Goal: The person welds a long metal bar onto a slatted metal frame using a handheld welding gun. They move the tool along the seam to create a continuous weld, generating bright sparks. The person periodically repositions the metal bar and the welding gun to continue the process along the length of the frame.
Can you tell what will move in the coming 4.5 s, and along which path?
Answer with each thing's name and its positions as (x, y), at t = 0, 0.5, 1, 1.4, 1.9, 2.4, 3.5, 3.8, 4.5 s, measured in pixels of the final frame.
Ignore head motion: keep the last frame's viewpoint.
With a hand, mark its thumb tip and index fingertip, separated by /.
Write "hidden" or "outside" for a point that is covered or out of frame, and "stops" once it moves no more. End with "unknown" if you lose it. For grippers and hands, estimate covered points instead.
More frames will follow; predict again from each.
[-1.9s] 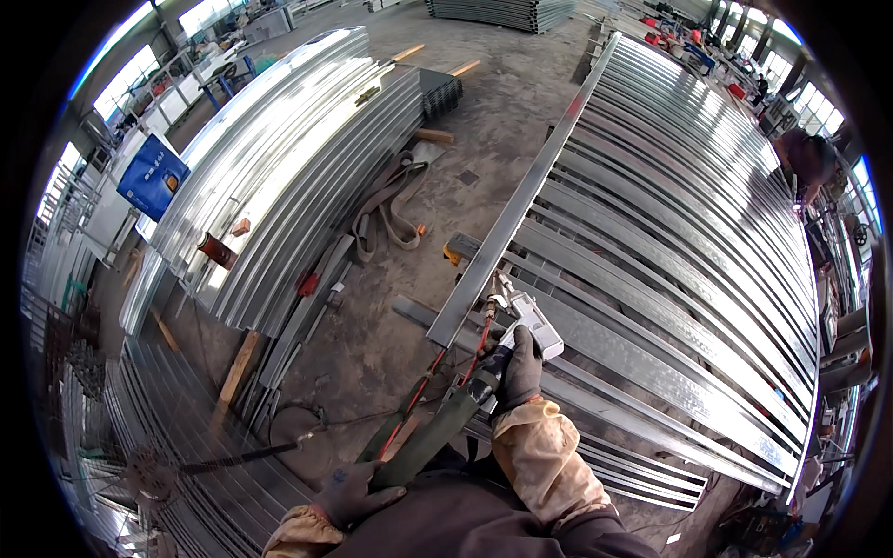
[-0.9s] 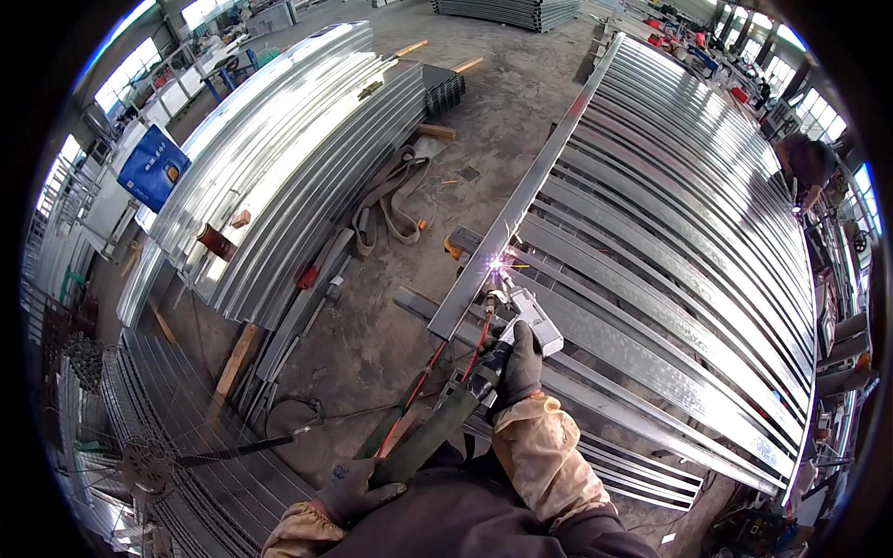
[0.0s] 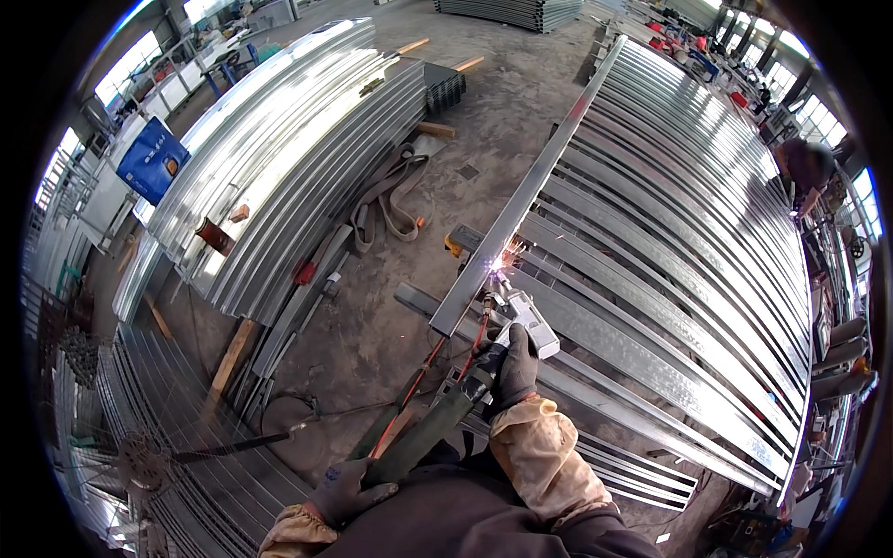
silver handheld welding gun: (529, 325) (527, 329) (525, 333) (523, 337) (520, 339) (518, 344) (519, 360) (508, 366) (510, 366)
left hand: (395, 490)/(382, 472) (394, 493)/(380, 474) (389, 496)/(376, 478) (387, 499)/(375, 481) (382, 500)/(374, 480) (378, 501)/(368, 481) (371, 513)/(360, 491) (365, 521)/(355, 499) (368, 524)/(358, 501)
right hand: (517, 324)/(497, 328) (516, 328)/(494, 335) (512, 333)/(489, 340) (509, 336)/(486, 344) (507, 339)/(484, 347) (505, 343)/(483, 351) (507, 363)/(488, 363) (496, 369)/(478, 370) (497, 369)/(474, 373)

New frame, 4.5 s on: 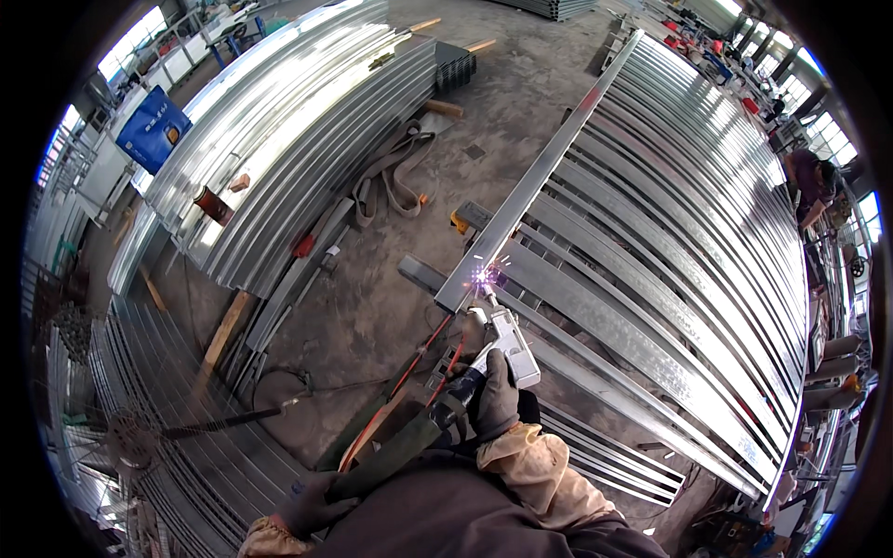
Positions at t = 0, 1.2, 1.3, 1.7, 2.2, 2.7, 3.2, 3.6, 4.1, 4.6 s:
silver handheld welding gun: (511, 349) (510, 353) (510, 353) (507, 357) (522, 369) (494, 331) (341, 355) (298, 370) (216, 395) (164, 403)
left hand: (359, 506)/(349, 481) (359, 509)/(349, 484) (358, 509)/(349, 484) (357, 510)/(346, 486) (352, 506)/(344, 481) (347, 488)/(345, 466) (350, 450)/(351, 429) (349, 444)/(346, 430) (299, 442)/(287, 434) (267, 437)/(263, 429)
right hand: (497, 351)/(473, 354) (496, 355)/(473, 357) (494, 355)/(472, 357) (492, 359)/(471, 360) (505, 371)/(477, 369) (457, 347)/(454, 337) (323, 384)/(330, 332) (319, 412)/(316, 346) (538, 342)/(567, 312) (544, 348)/(565, 318)

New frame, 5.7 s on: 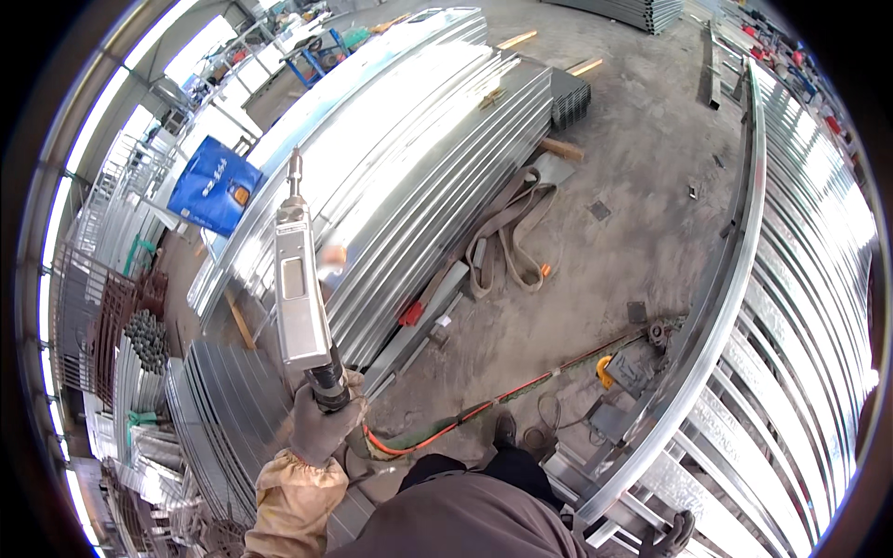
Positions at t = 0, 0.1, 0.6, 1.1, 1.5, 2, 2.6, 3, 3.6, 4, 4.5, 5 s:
silver handheld welding gun: (301, 296) (307, 258) (407, 119) (423, 102) (449, 133) (450, 142) (447, 139) (439, 138) (444, 146) (452, 130) hidden hidden
left hand: (357, 401)/(356, 381) (356, 368)/(353, 347) (391, 202)/(392, 190) (404, 162)/(397, 155) (420, 182)/(411, 168) (427, 186)/(422, 176) (426, 190)/(419, 180) (420, 189)/(413, 180) (426, 189)/(411, 184) (495, 167)/(483, 167) (565, 137)/(560, 141) (658, 78)/(654, 79)
right hand: (658, 531)/(682, 514) (659, 527)/(681, 512) (655, 545)/(680, 529) (689, 450)/(710, 454) (696, 349)/(713, 343) (640, 312)/(655, 337) (635, 283)/(651, 298) (640, 300)/(653, 308) (649, 275)/(662, 277) (690, 198)/(696, 200) (725, 160)/(732, 164) (771, 159)/(777, 164)

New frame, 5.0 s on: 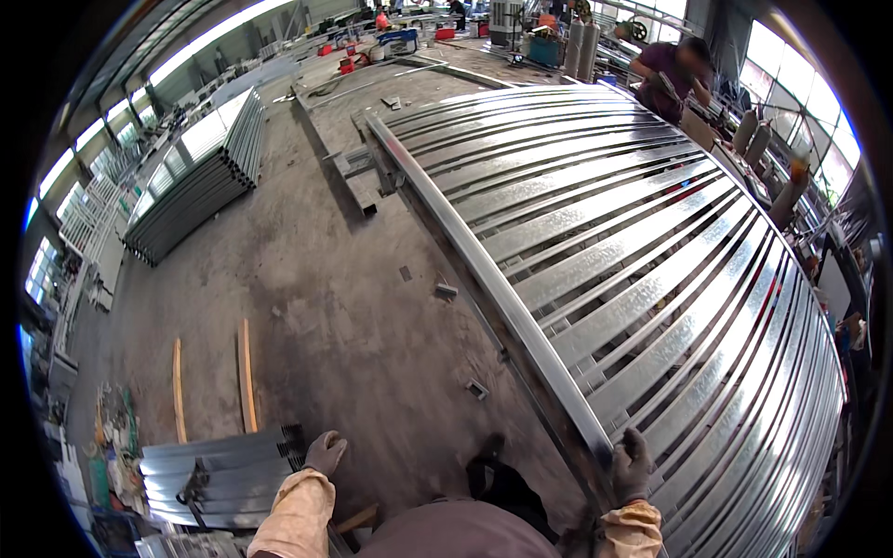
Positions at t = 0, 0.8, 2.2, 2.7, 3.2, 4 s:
left hand: (347, 442)/(342, 435) (412, 256)/(408, 261) (417, 210)/(415, 216) (417, 207)/(415, 212) (426, 206)/(422, 210) (432, 267)/(429, 261)
right hand: (623, 448)/(631, 431) (599, 277)/(615, 265) (597, 267)/(609, 256) (596, 264)/(608, 253) (607, 273)/(615, 268) (412, 500)/(410, 501)

